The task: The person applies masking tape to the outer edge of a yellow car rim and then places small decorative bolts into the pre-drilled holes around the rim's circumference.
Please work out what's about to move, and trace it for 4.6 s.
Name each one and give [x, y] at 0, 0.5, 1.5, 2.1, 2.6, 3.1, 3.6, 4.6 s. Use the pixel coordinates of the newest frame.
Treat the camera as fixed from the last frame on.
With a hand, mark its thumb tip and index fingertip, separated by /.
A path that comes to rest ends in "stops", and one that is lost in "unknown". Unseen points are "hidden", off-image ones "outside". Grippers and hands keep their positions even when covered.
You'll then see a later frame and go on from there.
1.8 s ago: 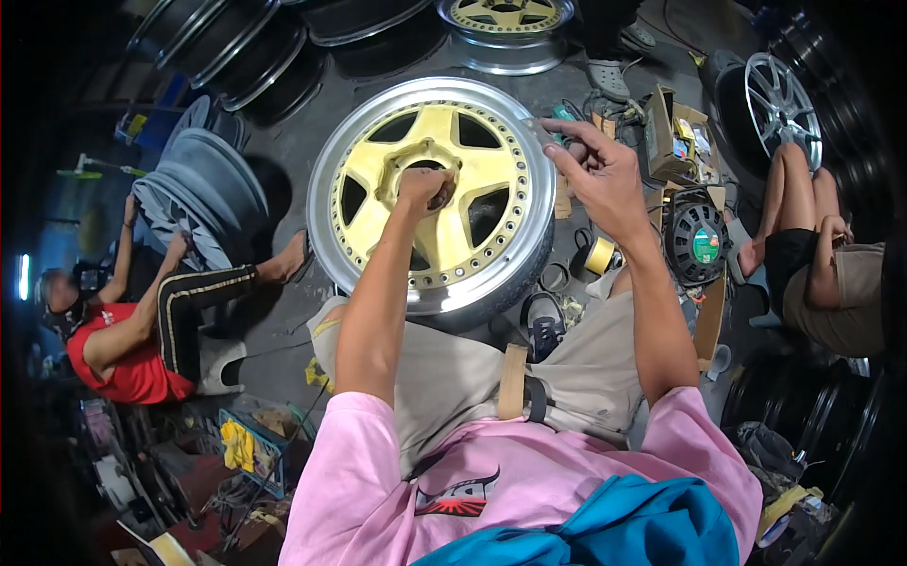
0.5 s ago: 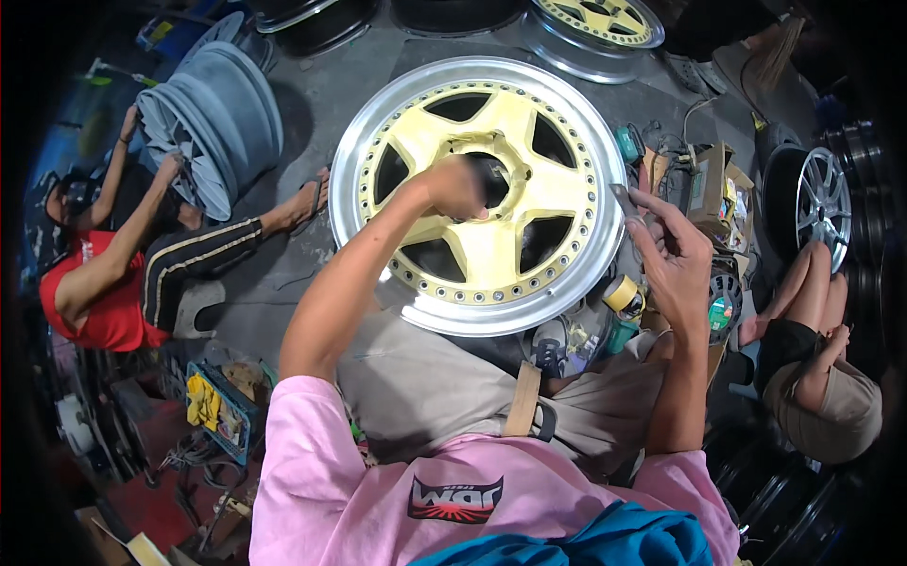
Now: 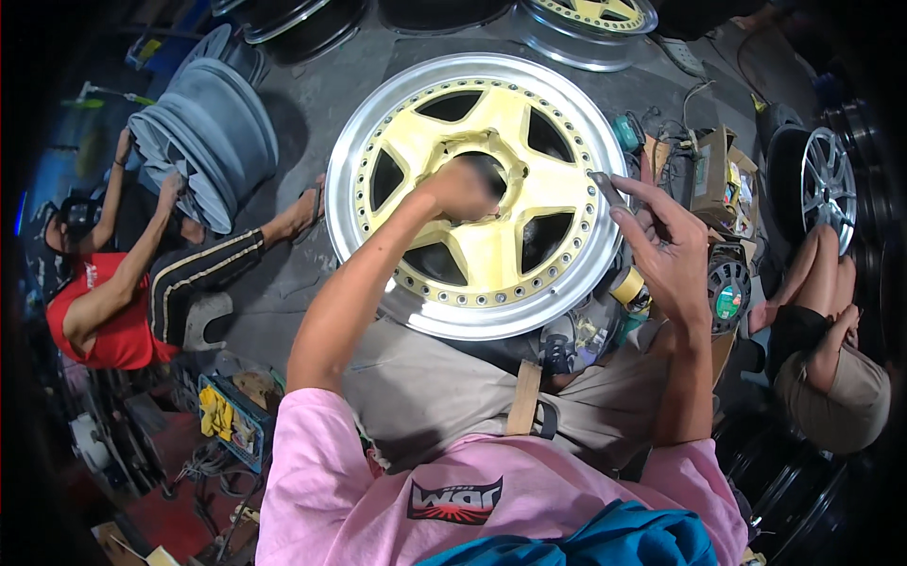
yellow-masked five-spoke car rim: [476, 188] [474, 183] [474, 186] [474, 184] [474, 180] [473, 185] [481, 180] [491, 178]
small utility knife: [611, 192] [580, 199] [605, 184] [604, 188] [562, 181] [518, 167] [525, 167] [662, 232]
left hand: [495, 210]/[482, 210] [475, 188]/[461, 185] [458, 191]/[439, 187] [462, 216]/[443, 195] [469, 198]/[443, 176] [508, 228]/[497, 213] [520, 218]/[514, 199] [357, 118]/[356, 130]
right hand: [619, 216]/[619, 182] [592, 216]/[589, 183] [615, 208]/[614, 173] [608, 203]/[606, 175] [574, 190]/[574, 170] [524, 171]/[526, 164] [529, 173]/[524, 164] [655, 219]/[657, 240]

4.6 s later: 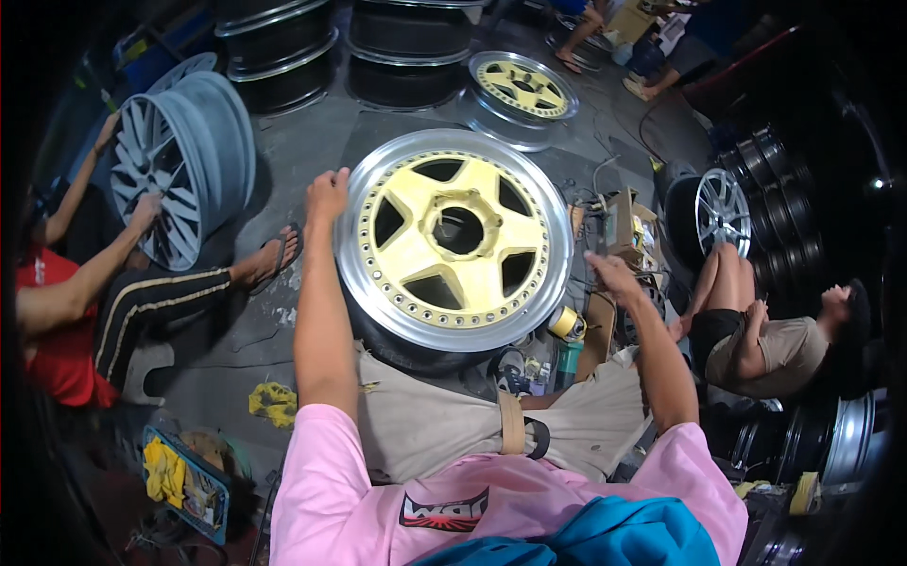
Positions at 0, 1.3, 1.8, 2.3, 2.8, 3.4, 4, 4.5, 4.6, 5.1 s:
yellow-masked five-spoke car rim: [455, 233] [431, 232] [427, 229] [439, 231] [448, 233] [448, 236] [450, 236] stops
small utility knife: [592, 263] [550, 192] [538, 268] [557, 249] [576, 220] [475, 208] stops
left hand: [347, 170]/[339, 182] [401, 257]/[383, 270] [418, 285]/[385, 300] [447, 292]/[414, 313] [376, 196]/[354, 204] [375, 208]/[331, 197] stops
right hand: [586, 255]/[588, 271] [537, 193]/[555, 187] [520, 282]/[520, 284] [539, 258]/[539, 255] [575, 231]/[572, 229] [486, 214]/[479, 206] stops

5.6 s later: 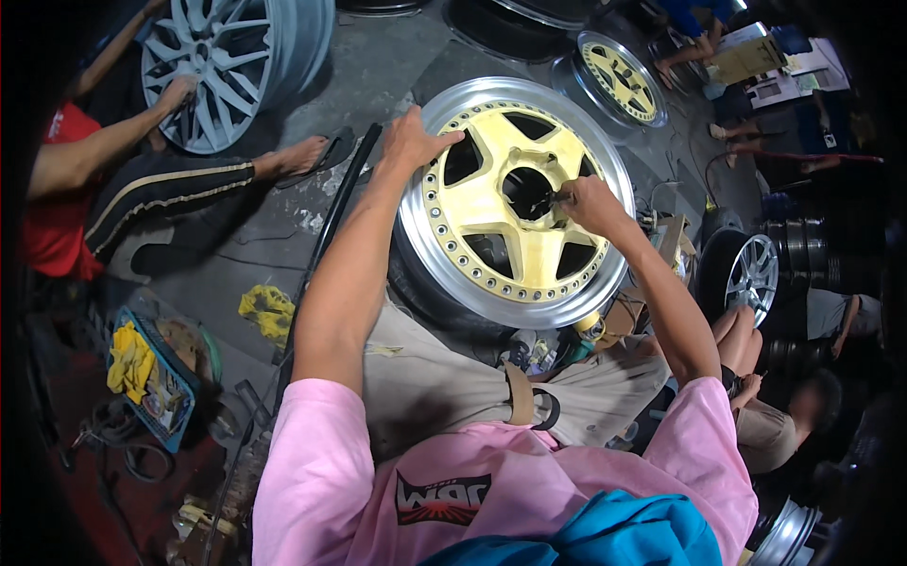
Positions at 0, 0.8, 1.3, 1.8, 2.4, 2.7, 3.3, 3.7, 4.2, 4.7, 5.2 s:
yellow-masked five-spoke car rim: [520, 200] [521, 198] [516, 199] [502, 191] [519, 191] [519, 191] [522, 193] stops
small utility knife: [561, 197] [560, 203] [646, 282] [640, 229] [658, 224] [659, 229] [583, 234] [533, 221] [534, 215] [539, 221] [542, 216]
left hand: [463, 140]/[413, 111] [462, 135]/[416, 110] [440, 96]/[424, 106] [397, 127]/[384, 138] [315, 134]/[278, 147] [93, 243]/[101, 305] [437, 114]/[408, 117] [438, 118]/[409, 130] stops
right hand: [565, 206]/[566, 199] [558, 207]/[567, 202] [649, 273]/[641, 276] [639, 230]/[630, 235] [659, 227]/[652, 227] [662, 236]/[655, 238] [587, 234]/[587, 227] [534, 220]/[536, 214] [534, 217]/[532, 213] [546, 225]/[546, 222] [551, 221]/[549, 217]

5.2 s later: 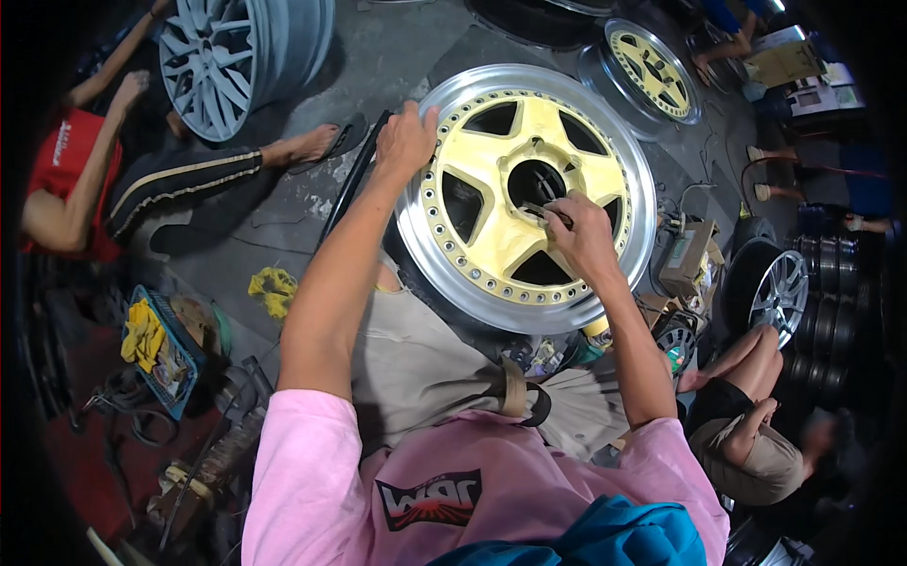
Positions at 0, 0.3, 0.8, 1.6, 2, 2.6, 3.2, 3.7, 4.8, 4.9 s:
small utility knife: [540, 212] [540, 220] [556, 221] [560, 212] [555, 210] [572, 204] [568, 198] [573, 204] [675, 307] [674, 314]
left hand: [434, 111]/[415, 116] [437, 110]/[415, 115] [434, 111]/[414, 115] [436, 112]/[415, 115] [436, 109]/[415, 113] [438, 109]/[416, 111] [440, 110]/[421, 112] [439, 109]/[419, 114] [533, 164]/[527, 165] [528, 162]/[524, 164]
right hand: [549, 218]/[548, 214] [552, 226]/[552, 223] [566, 227]/[565, 220] [567, 220]/[565, 213] [568, 207]/[565, 202] [572, 207]/[575, 202] [568, 205]/[576, 198] [568, 211]/[577, 206] [680, 317]/[682, 303] [677, 321]/[679, 307]

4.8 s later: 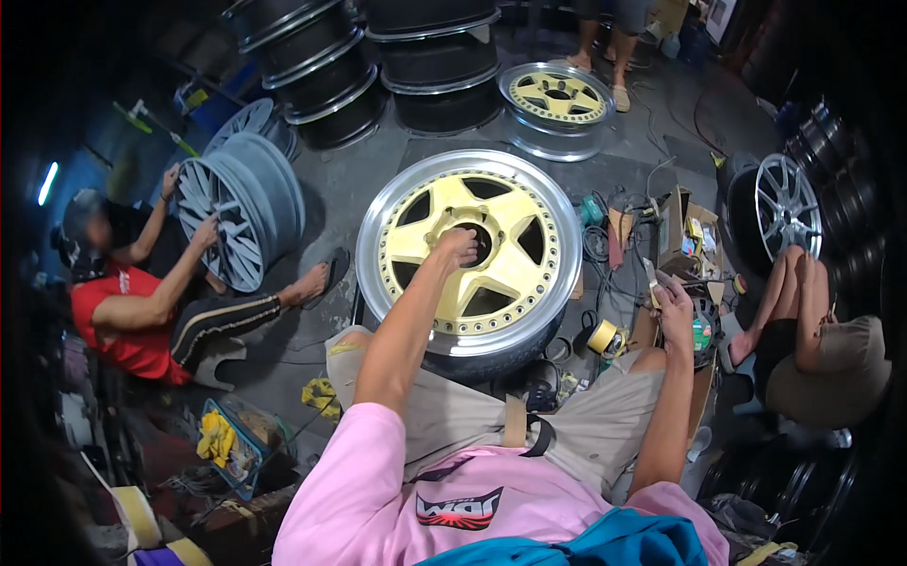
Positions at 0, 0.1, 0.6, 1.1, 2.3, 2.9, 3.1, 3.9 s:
small utility knife: [652, 280] [655, 287] [650, 288] [575, 290] [571, 377] [581, 370] [599, 353] [644, 344]
scrap of yellow masking tape: hidden hidden [445, 221] [443, 340] [542, 367] [544, 385] [552, 379] hidden
left hand: [478, 228]/[478, 232] [478, 230]/[479, 233] [434, 212]/[434, 210] [436, 341]/[437, 336] [523, 358]/[518, 383] [535, 374]/[545, 413] [547, 376]/[527, 419] [442, 337]/[439, 353]
right hand: [660, 286]/[659, 273] [658, 291]/[658, 278] [655, 292]/[652, 280] [579, 295]/[576, 293] [556, 379]/[557, 370] [544, 380]/[539, 372] [564, 366]/[561, 363] [615, 334]/[616, 347]

